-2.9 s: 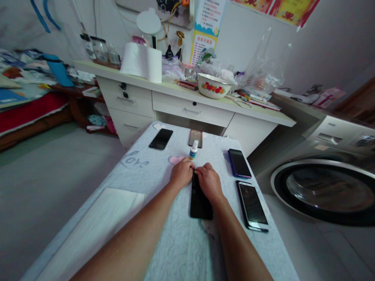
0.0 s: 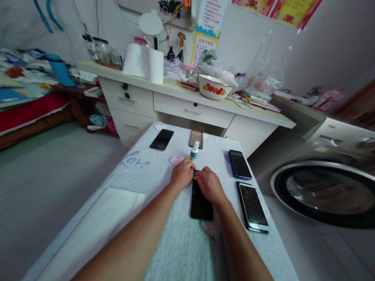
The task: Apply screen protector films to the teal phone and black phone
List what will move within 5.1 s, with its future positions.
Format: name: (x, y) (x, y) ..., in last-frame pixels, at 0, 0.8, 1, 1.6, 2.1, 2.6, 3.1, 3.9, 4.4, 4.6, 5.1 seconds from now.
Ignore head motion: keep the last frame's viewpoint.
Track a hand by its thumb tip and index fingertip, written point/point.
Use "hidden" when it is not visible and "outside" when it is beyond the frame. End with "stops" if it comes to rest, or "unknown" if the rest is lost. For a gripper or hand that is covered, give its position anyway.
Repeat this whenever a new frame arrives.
small orange wiping pad: (195, 176) (195, 177) (194, 182) (194, 180) (194, 188) (195, 181) (196, 180) (195, 182) (195, 174) stops
right hand: (197, 178)/(195, 180) (197, 177)/(194, 180) (197, 181)/(194, 184) (197, 179)/(193, 181) (197, 188)/(193, 190) (198, 180)/(194, 182) (198, 179)/(194, 182) (198, 181)/(193, 183) (198, 175)/(194, 177) (198, 173)/(195, 176) (198, 171)/(195, 172)

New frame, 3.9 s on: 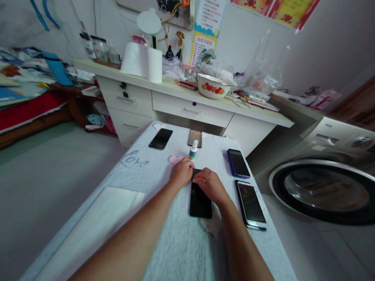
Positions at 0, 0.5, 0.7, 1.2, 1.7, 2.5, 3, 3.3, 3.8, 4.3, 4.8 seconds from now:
small orange wiping pad: (194, 180) (194, 172) (194, 171) (195, 170) (196, 176) (198, 172) (199, 177) (199, 188) (201, 175) (203, 172) (203, 187)
right hand: (197, 180)/(192, 181) (197, 173)/(193, 175) (197, 172)/(194, 174) (197, 170)/(194, 171) (198, 176)/(194, 178) (200, 172)/(197, 173) (202, 177)/(198, 178) (201, 187)/(198, 189) (204, 174)/(201, 175) (205, 172)/(203, 173) (204, 187)/(202, 188)

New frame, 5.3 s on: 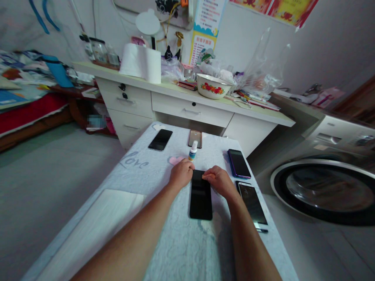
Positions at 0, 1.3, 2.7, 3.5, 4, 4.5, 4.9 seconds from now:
small orange wiping pad: (203, 177) (206, 184) (207, 184) (205, 179) (204, 184) (202, 187) (200, 193)
right hand: (205, 177)/(203, 177) (206, 184)/(206, 184) (208, 182)/(206, 183) (208, 178)/(205, 179) (206, 184)/(202, 185) (205, 186)/(201, 187) (202, 193)/(199, 194)

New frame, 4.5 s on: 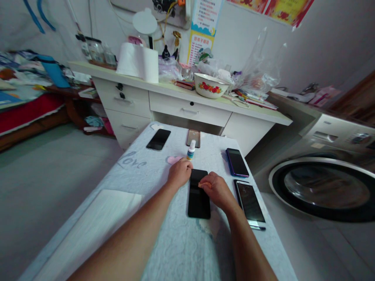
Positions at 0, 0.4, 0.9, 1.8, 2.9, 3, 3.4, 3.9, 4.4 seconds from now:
small orange wiping pad: (200, 186) (198, 192) (196, 200) (195, 202) (194, 190) (194, 187) (194, 191) (194, 189) (197, 187)
right hand: (204, 185)/(199, 186) (201, 192)/(197, 193) (199, 199)/(194, 201) (198, 200)/(193, 203) (196, 189)/(192, 191) (196, 186)/(193, 188) (195, 191)/(192, 192) (196, 189)/(192, 190) (200, 187)/(196, 187)

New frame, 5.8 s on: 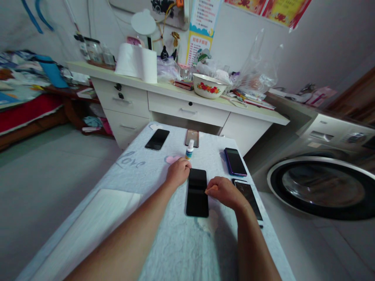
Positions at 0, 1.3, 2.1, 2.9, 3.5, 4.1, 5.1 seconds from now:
small orange wiping pad: (207, 192) (205, 200) (202, 184) (200, 197) (198, 186) (195, 197) (190, 207)
right hand: (209, 192)/(208, 193) (206, 201)/(204, 201) (204, 183)/(202, 183) (201, 197)/(199, 197) (200, 186)/(196, 186) (197, 196)/(194, 197) (196, 206)/(188, 210)

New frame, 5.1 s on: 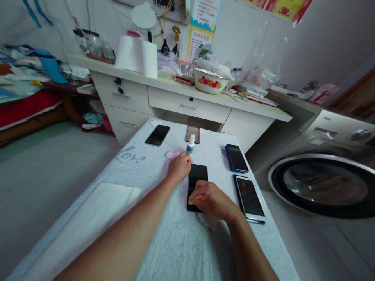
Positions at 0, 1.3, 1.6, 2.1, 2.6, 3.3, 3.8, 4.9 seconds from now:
small orange wiping pad: (191, 201) (190, 205) (193, 211) (207, 201) (195, 199) (209, 198) (208, 185) (209, 194)
right hand: (197, 201)/(189, 205) (191, 205)/(187, 210) (198, 211)/(191, 215) (210, 201)/(205, 205) (199, 199)/(194, 203) (213, 196)/(209, 199) (211, 184)/(211, 187) (211, 186)/(209, 190)

